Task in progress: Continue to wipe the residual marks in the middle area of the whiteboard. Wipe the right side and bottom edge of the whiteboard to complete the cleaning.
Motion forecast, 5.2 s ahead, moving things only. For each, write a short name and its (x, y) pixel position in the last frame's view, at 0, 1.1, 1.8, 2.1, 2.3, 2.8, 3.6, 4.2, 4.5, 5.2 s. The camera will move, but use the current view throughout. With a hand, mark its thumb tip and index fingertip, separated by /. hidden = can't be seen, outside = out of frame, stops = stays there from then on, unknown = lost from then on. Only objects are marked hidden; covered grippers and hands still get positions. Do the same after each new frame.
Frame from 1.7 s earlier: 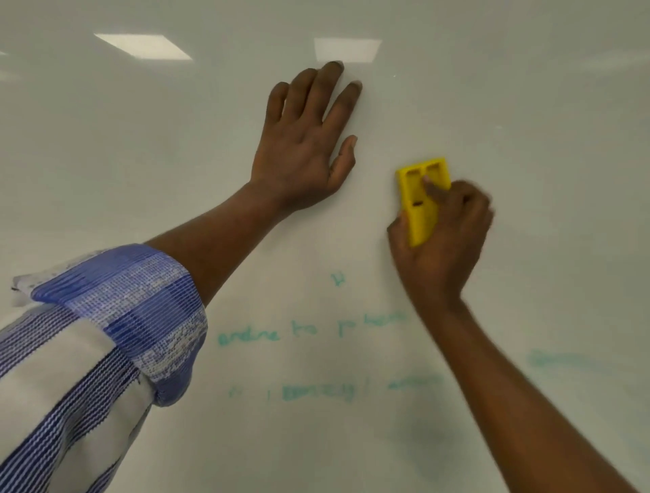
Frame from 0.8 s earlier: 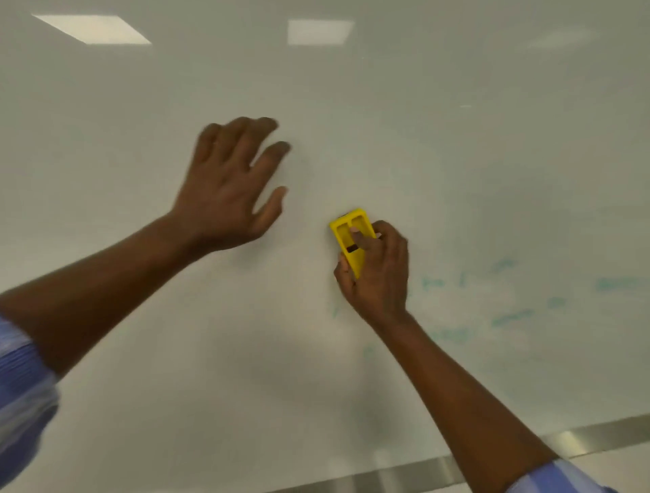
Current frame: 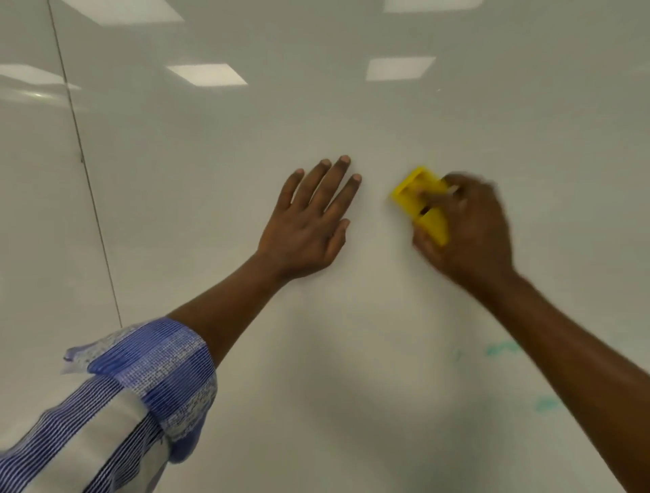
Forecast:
yellow whiteboard eraser: (427, 206) (493, 350) (547, 324) (473, 308) (614, 278) (582, 322) (638, 324) outside (635, 330) (501, 367)
left hand: (341, 214)/(349, 170) (470, 225)/(484, 189) (472, 224)/(485, 187) (469, 223)/(482, 188) (473, 225)/(485, 189) (475, 224)/(485, 189) (555, 250)/(576, 224) (558, 251)/(578, 225) stops
right hand: (417, 220)/(421, 184) (472, 350)/(503, 334) (523, 319)/(564, 311) (457, 316)/(483, 292) (595, 269)/(638, 259) (561, 327)/(595, 310) (614, 327)/outside outside (615, 324)/outside (478, 371)/(508, 350)

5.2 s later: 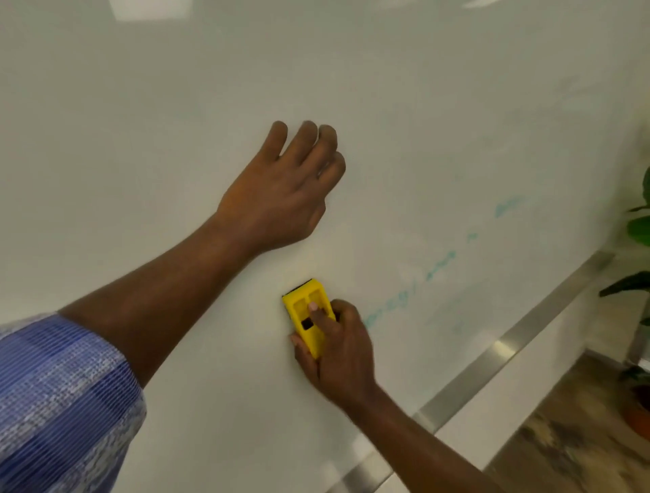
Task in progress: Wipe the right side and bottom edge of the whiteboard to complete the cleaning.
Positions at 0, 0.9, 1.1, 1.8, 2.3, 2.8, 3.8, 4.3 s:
yellow whiteboard eraser: (312, 318) (392, 314) (297, 366) (344, 307) (348, 311) (410, 242) (506, 213) (546, 170)
left hand: (315, 184)/(322, 149) (319, 259)/(327, 229) (317, 258)/(326, 228) (317, 258)/(326, 228) (316, 258)/(324, 226) (372, 213)/(374, 189) (434, 173)/(438, 150) (435, 172)/(439, 149)
right hand: (294, 334)/(312, 298) (382, 313)/(412, 300) (280, 378)/(304, 347) (337, 317)/(358, 288) (341, 323)/(355, 292) (401, 247)/(420, 231) (502, 209)/(520, 209) (538, 170)/(555, 171)

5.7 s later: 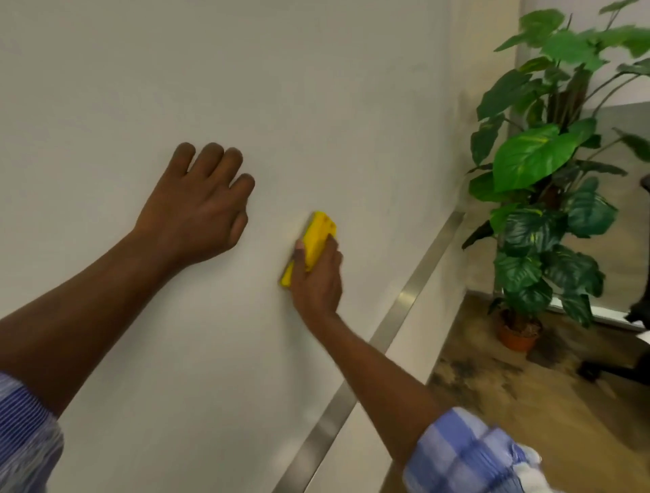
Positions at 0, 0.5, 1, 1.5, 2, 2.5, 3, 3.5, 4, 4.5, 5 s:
yellow whiteboard eraser: (311, 248) (306, 327) (310, 346) (298, 361) (310, 362) (318, 331) (329, 347) (337, 344) (357, 296) (372, 223) (378, 188)
left hand: (232, 191)/(221, 179) (218, 325)/(217, 307) (231, 329)/(231, 307) (265, 297)/(257, 285) (282, 288)/(272, 280) (284, 288)/(277, 280) (283, 287)/(278, 279) (283, 287)/(278, 278) (291, 272)/(285, 265) (311, 206)/(304, 201) (334, 178)/(326, 172)
right hand: (301, 244)/(331, 235) (301, 323)/(324, 317) (307, 339)/(327, 338) (300, 349)/(315, 354) (312, 351)/(327, 357) (318, 322)/(337, 321) (329, 339)/(346, 342) (340, 333)/(354, 343) (356, 289)/(372, 291) (365, 225)/(382, 217) (372, 188)/(387, 180)

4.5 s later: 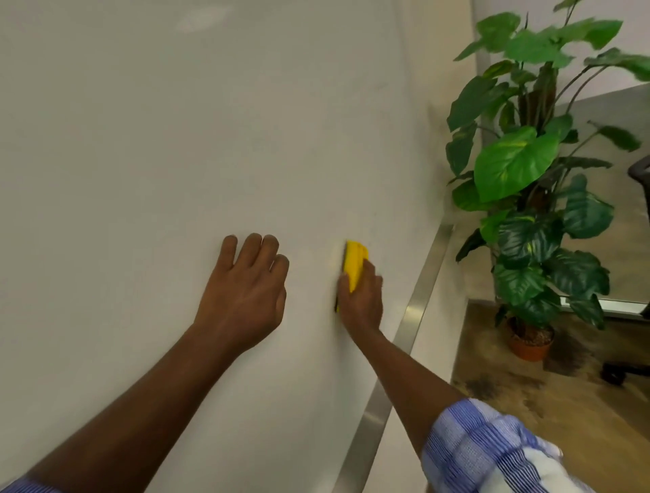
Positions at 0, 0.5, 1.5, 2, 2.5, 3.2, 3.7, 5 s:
yellow whiteboard eraser: (352, 271) (354, 231) (353, 191) (340, 222) (353, 259) (366, 223) (361, 245) (302, 484)
left hand: (271, 276)/(263, 270) (296, 236)/(287, 229) (313, 220)/(305, 207) (317, 217)/(307, 205) (338, 246)/(332, 225) (337, 247)/(332, 221) (338, 247)/(333, 222) (217, 467)/(208, 423)
right hand: (344, 276)/(363, 262) (347, 233)/(363, 220) (345, 193)/(360, 180) (331, 227)/(346, 212) (345, 258)/(360, 248) (358, 223)/(373, 211) (354, 244)/(369, 235) (299, 475)/(316, 488)

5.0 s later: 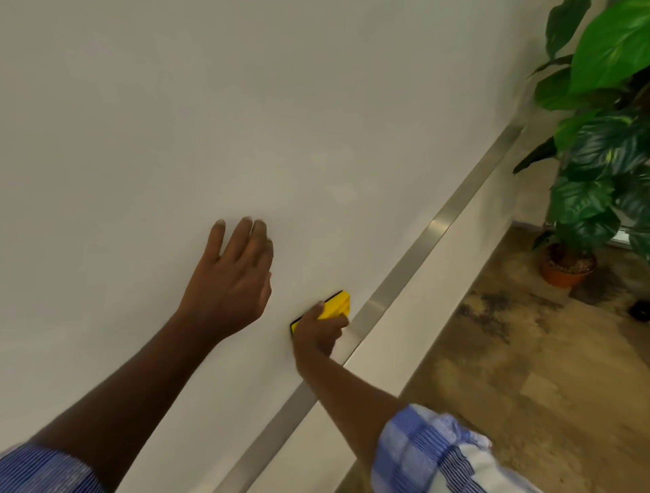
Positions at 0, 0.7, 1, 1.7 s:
yellow whiteboard eraser: (322, 312) (173, 256) (295, 361) (297, 397)
left hand: (259, 269)/(254, 240) (88, 380)/(86, 322) (119, 376)/(98, 318) outside/(241, 440)
right hand: (320, 304)/(332, 318) (138, 274)/(191, 239) (283, 357)/(311, 355) (277, 391)/(313, 382)

